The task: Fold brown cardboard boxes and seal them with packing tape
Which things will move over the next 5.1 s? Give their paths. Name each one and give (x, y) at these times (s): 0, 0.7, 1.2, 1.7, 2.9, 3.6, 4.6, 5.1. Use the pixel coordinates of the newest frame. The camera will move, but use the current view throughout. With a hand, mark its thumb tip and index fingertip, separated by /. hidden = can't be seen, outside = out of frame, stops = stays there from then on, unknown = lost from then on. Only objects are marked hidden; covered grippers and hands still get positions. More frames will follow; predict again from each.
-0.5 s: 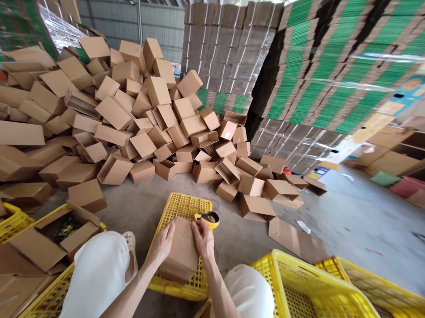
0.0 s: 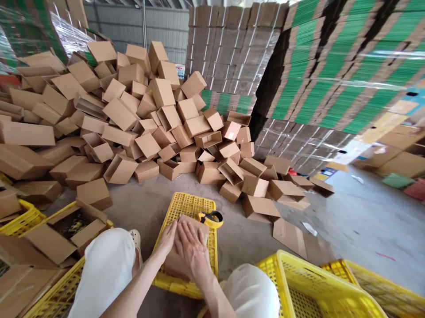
taped brown cardboard box: (183, 249) (185, 249) (185, 248) (183, 246) (192, 254) (184, 253) (186, 250) (188, 252)
left hand: (174, 222)/(176, 220) (189, 231)/(184, 221) (182, 223)/(182, 218) (180, 222)/(181, 216) (174, 249)/(174, 248) (164, 249)/(160, 243) (173, 246)/(179, 233) (175, 243)/(171, 227)
right hand: (180, 239)/(178, 222) (201, 236)/(205, 225) (195, 240)/(206, 226) (192, 225)/(191, 220) (208, 242)/(210, 227) (209, 248)/(213, 239) (190, 250)/(194, 239) (200, 251)/(208, 239)

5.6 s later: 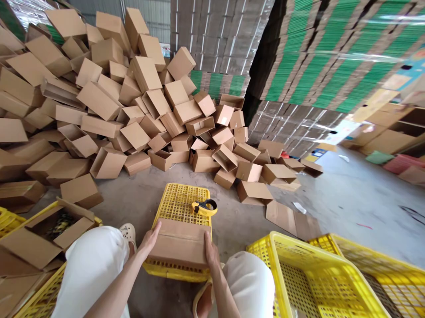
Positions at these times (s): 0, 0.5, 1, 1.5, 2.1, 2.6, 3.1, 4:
taped brown cardboard box: (179, 243) (181, 238) (190, 241) (196, 258) (177, 234) (177, 232) (176, 237) (176, 237)
left hand: (160, 221)/(161, 227) (163, 220)/(159, 210) (201, 232)/(197, 213) (194, 246)/(179, 219) (176, 223)/(169, 206) (178, 205)/(174, 211) (178, 212)/(174, 215) (179, 212)/(176, 215)

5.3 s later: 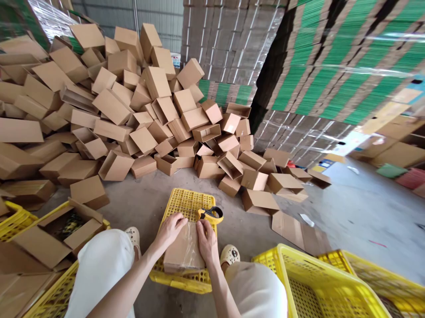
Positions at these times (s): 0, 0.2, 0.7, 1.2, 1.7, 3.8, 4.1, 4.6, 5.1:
left hand: (186, 220)/(183, 225) (186, 217)/(182, 225) (180, 233)/(177, 214) (182, 226)/(182, 220) (188, 236)/(186, 217) (197, 243)/(198, 225) (191, 218)/(188, 225) (183, 229)/(184, 219) (184, 224)/(184, 223)

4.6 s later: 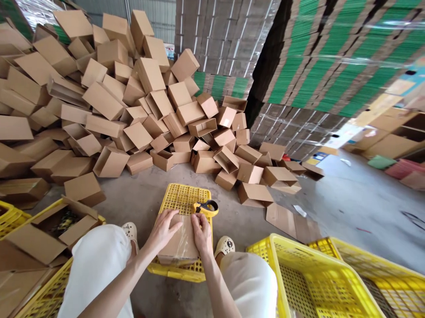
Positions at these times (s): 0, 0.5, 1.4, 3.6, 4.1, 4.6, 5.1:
left hand: (178, 222)/(179, 212) (179, 216)/(179, 216) (179, 210)/(175, 218) (174, 229)/(173, 232) (173, 226)/(172, 233) (171, 234)/(171, 241) (179, 211)/(179, 216)

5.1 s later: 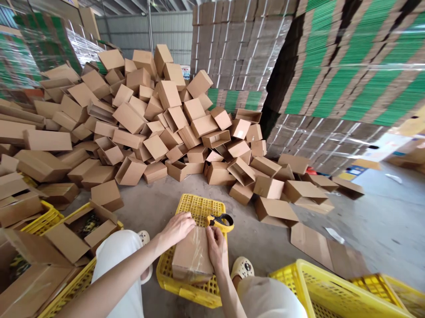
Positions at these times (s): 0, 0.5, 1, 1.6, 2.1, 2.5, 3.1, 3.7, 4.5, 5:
left hand: (192, 224)/(192, 229) (195, 226)/(193, 228) (195, 236)/(193, 231) (196, 226)/(192, 228) (194, 248)/(194, 232) (195, 235)/(194, 228) (194, 248)/(196, 244) (193, 255)/(195, 244) (188, 272)/(196, 243) (202, 244)/(197, 238)

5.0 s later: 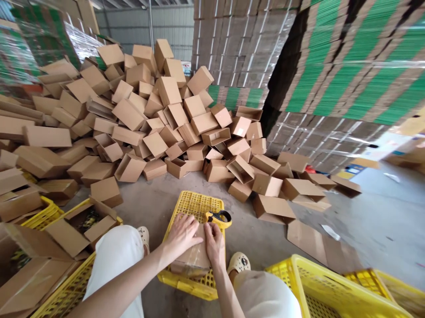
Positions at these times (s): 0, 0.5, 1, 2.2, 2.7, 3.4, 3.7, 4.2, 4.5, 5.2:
taped brown cardboard box: (191, 247) (189, 248) (188, 249) (189, 253) (184, 261) stops
left hand: (199, 238)/(194, 232) (190, 264)/(194, 239) (188, 266)/(195, 238) (178, 249)/(173, 242) (178, 270)/(184, 251) (184, 228)/(188, 220) (187, 223)/(187, 220) (188, 219)/(185, 220) (185, 233)/(187, 219) (171, 294)/(179, 262)
right hand: (205, 222)/(203, 225) (205, 223)/(203, 228) (195, 246)/(196, 228) (196, 258)/(199, 265) (194, 285)/(189, 263) (193, 256)/(188, 247) (196, 240)/(190, 238) (194, 222)/(194, 222) (192, 241)/(190, 228) (191, 246)/(190, 230)

